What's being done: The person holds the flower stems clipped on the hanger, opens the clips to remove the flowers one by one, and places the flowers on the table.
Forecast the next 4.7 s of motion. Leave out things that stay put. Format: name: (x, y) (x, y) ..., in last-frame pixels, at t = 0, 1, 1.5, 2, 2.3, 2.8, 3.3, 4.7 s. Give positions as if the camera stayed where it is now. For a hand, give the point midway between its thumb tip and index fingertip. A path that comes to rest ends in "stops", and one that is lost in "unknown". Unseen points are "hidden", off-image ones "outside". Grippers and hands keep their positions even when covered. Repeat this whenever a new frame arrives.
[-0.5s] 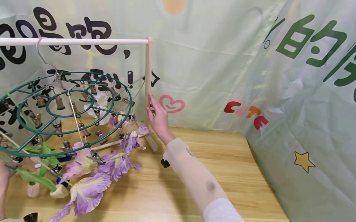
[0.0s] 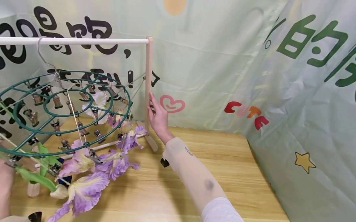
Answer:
wooden rack with white rail: (56, 41) (59, 42) (74, 43) (94, 45) (112, 46) (138, 47) (162, 49) (173, 50)
round green clip hanger: (66, 105) (69, 105) (83, 106) (102, 104) (115, 103) (133, 102) (150, 102) (159, 103)
blue tulip: hidden hidden hidden (52, 142) (72, 142) (98, 142) (117, 145) (132, 149)
white tulip: (36, 170) (36, 168) (57, 167) (80, 155) (94, 153) (114, 150) (143, 148) (158, 148)
blue tulip: hidden hidden hidden hidden hidden hidden (154, 164) (170, 157)
right hand: (151, 99) (152, 103) (163, 106) (179, 109) (188, 110) (203, 113) (217, 115) (225, 116)

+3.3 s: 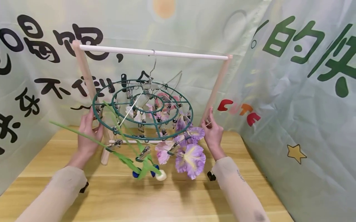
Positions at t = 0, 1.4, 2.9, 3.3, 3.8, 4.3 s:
wooden rack with white rail: (154, 53) (165, 54) stops
round green clip hanger: (145, 106) (154, 106) stops
blue tulip: (114, 151) (129, 154) (123, 150) stops
white tulip: (140, 153) (156, 152) (143, 140) stops
blue tulip: (154, 168) (169, 159) (164, 167) (164, 167) (164, 167) hidden
left hand: (99, 115) (110, 113) (98, 128) (99, 136) (107, 143) (112, 145)
right hand: (211, 115) (219, 115) (220, 121) (210, 126) (185, 141) (159, 155)

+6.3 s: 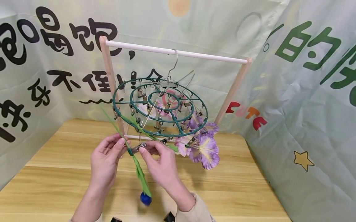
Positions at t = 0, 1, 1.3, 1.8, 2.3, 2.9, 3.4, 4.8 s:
blue tulip: (131, 153) (132, 153) (132, 153) (134, 151) (141, 149) (140, 145) (127, 147) (104, 156)
left hand: (126, 138) (127, 139) (127, 139) (126, 139) (126, 139) (116, 133) (110, 127) (98, 141)
right hand: (143, 148) (144, 150) (144, 149) (144, 149) (150, 151) (158, 151) stops

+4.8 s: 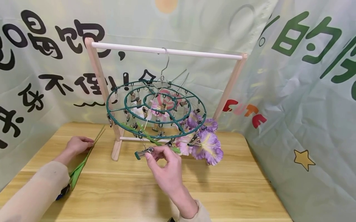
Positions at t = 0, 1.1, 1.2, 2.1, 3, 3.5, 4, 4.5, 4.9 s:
blue tulip: (82, 163) (66, 172) stops
white tulip: (151, 139) (151, 139) (151, 139) (151, 139) (145, 155) (146, 155) (142, 155) stops
left hand: (94, 144) (93, 143) (93, 141) (95, 134) (151, 152) (151, 151) (148, 150) stops
right hand: (150, 153) (148, 152) (148, 151) (169, 152) (166, 147) (164, 151) (163, 152) stops

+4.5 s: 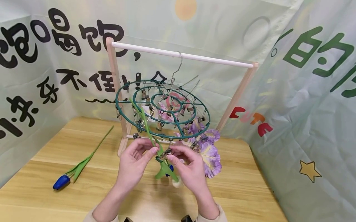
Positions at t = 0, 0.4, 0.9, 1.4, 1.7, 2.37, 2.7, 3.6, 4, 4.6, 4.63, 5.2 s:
white tulip: (158, 151) (158, 151) (158, 151) (156, 152) (155, 152) (154, 153) (153, 154) (135, 154) (125, 149) (115, 144) (114, 144) (111, 148)
left hand: (158, 148) (158, 148) (158, 148) (157, 149) (156, 148) (155, 148) (153, 147) (129, 138) (117, 128) (113, 120) (113, 120) (115, 126)
right hand: (172, 154) (172, 154) (172, 154) (171, 154) (173, 153) (175, 151) (176, 150) stops

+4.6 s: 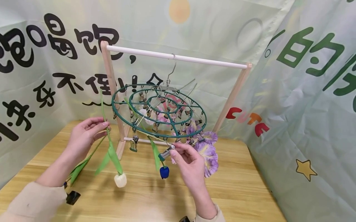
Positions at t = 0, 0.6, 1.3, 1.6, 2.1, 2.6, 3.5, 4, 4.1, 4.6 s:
white tulip: (110, 146) (108, 150) (101, 156) (99, 158) (97, 162) (95, 162) (92, 165) stops
left hand: (109, 123) (112, 128) (111, 136) (110, 140) (112, 145) (108, 144) (113, 134) (127, 131) (131, 132) (139, 133)
right hand: (175, 150) (175, 150) (175, 149) (175, 149) (174, 149) (175, 150) (172, 150) (172, 150) (172, 151) (167, 150)

